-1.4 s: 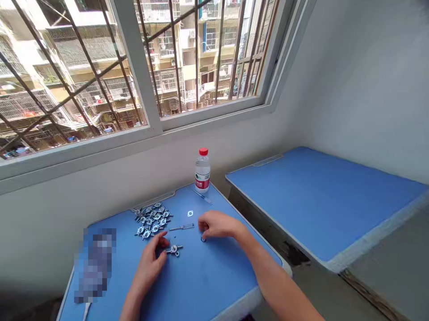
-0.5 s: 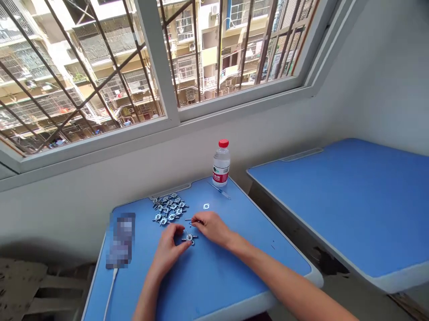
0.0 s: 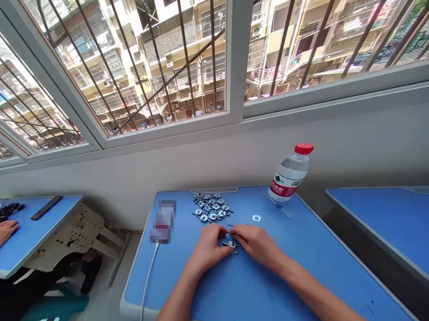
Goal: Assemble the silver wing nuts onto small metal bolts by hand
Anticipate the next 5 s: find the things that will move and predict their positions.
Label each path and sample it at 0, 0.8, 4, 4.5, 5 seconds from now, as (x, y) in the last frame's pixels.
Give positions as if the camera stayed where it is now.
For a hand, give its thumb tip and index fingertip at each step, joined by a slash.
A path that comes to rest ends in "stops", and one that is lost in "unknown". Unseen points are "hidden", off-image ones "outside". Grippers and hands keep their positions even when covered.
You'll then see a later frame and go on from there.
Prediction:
left hand: (232, 249)/(229, 237) (235, 249)/(230, 238) (214, 214)/(219, 230) (214, 214)/(219, 229) (227, 235)/(226, 237)
right hand: (234, 233)/(229, 237) (235, 240)/(231, 246) unknown

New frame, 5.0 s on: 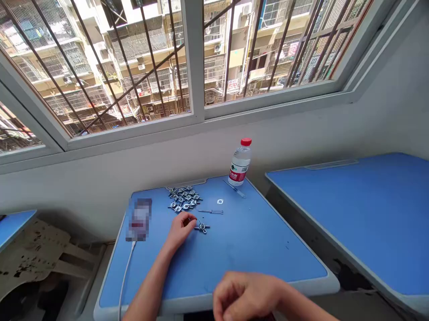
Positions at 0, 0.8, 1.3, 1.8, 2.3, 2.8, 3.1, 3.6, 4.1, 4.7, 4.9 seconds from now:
left hand: (196, 220)/(196, 222) (202, 231)/(202, 228) (202, 229)/(204, 228) (200, 230)/(202, 227) (201, 228)/(204, 228) (203, 230)/(203, 229) (203, 230)/(205, 228) (202, 230)/(205, 229) (203, 231)/(205, 230) stops
right hand: outside (214, 228)/(210, 229) (214, 231)/(208, 230) (214, 229)/(209, 228) (214, 229)/(207, 229) (213, 229)/(207, 229) (213, 229)/(207, 232) (214, 227)/(205, 230) (215, 228)/(206, 231) (214, 228)/(207, 232) (213, 225)/(207, 227)

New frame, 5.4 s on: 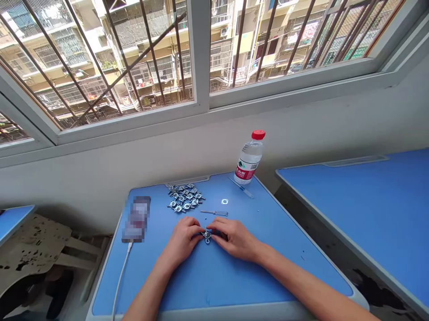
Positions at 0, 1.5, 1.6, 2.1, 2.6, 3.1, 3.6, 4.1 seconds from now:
silver wing nut and bolt assembly: (207, 235) (206, 235) (205, 235) (199, 231) stops
left hand: (202, 235)/(207, 233) (203, 236)/(205, 232) (202, 235)/(204, 231) (196, 230)/(199, 228) (192, 229)/(195, 228) (193, 227)/(197, 229) (191, 224)/(195, 228) (183, 218)/(188, 220)
right hand: (214, 235)/(207, 232) (213, 234)/(210, 236) (212, 233)/(209, 235) (206, 227)/(203, 229) (203, 227)/(202, 230) (204, 226)/(204, 229) (204, 228)/(203, 229) (225, 200)/(219, 196)

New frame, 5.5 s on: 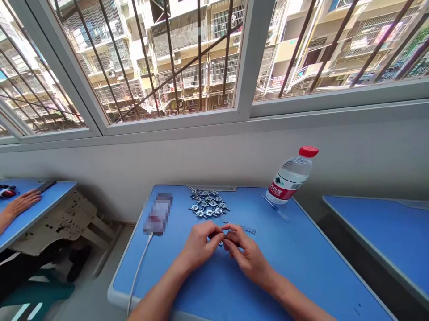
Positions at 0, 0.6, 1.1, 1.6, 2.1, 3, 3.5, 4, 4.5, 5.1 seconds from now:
flat silver plate with hole: (224, 234) (230, 236) (228, 233) (233, 225) (228, 227) (218, 222) (223, 229) (225, 229) (226, 231) (227, 224)
left hand: (223, 235)/(225, 243) (227, 236)/(228, 242) (231, 235)/(228, 244) (224, 228)/(226, 233) (216, 222)/(216, 227) (217, 219)/(218, 226) (226, 227)/(221, 231) (226, 226)/(221, 232) (228, 227)/(222, 235) (219, 225)/(218, 224)
right hand: (226, 239)/(221, 229) (230, 235)/(232, 244) (232, 228)/(231, 237) (236, 224)/(234, 230) (232, 227)/(227, 229) (232, 232)/(228, 230) (232, 233)/(227, 233) (234, 232)/(228, 230) (234, 234)/(226, 234) (231, 225)/(227, 227)

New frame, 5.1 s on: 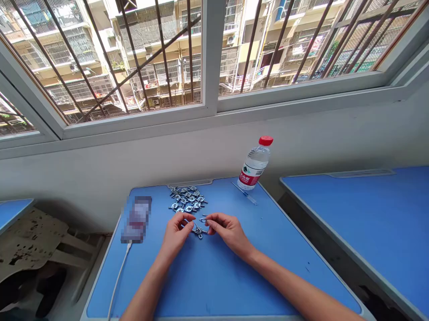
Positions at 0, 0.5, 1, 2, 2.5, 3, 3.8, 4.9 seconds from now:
flat silver plate with hole: (203, 219) (202, 218) (199, 222) (199, 222) (202, 227) (201, 229) (201, 231) (202, 235)
left hand: (196, 222)/(195, 220) (187, 230)/(194, 222) (192, 233)/(196, 214) (197, 225)/(195, 223) (200, 236)/(198, 226) (201, 232)/(203, 227) (201, 235)/(202, 230) (200, 238)/(202, 237)
right hand: (206, 220)/(204, 222) (205, 218)/(202, 220) (203, 221)/(197, 223) (204, 221)/(199, 223) (208, 226)/(203, 230) (210, 234)/(208, 232) (212, 235)/(211, 238) (212, 239)/(213, 243)

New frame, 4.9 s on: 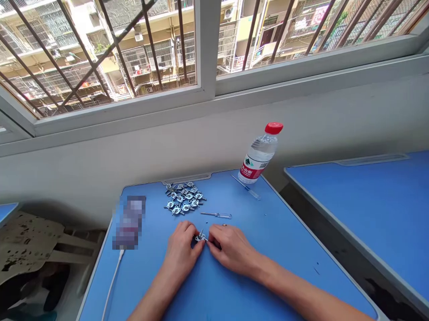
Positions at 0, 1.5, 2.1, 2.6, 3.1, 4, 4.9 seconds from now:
tiny dark screw: (206, 222) (206, 222) (206, 222) (210, 224) (213, 227) (206, 242) hidden
left hand: (199, 240)/(200, 240) (201, 244)/(204, 243) (201, 246)/(205, 245) (201, 245)/(205, 244) (201, 245)/(205, 245) (201, 247)/(204, 248) (202, 249)/(203, 247)
right hand: (211, 241)/(213, 246) (215, 246)/(217, 251) (222, 210)/(221, 216) (208, 219)/(207, 223) (217, 225)/(214, 231) (209, 239)/(205, 247) (212, 242)/(209, 252)

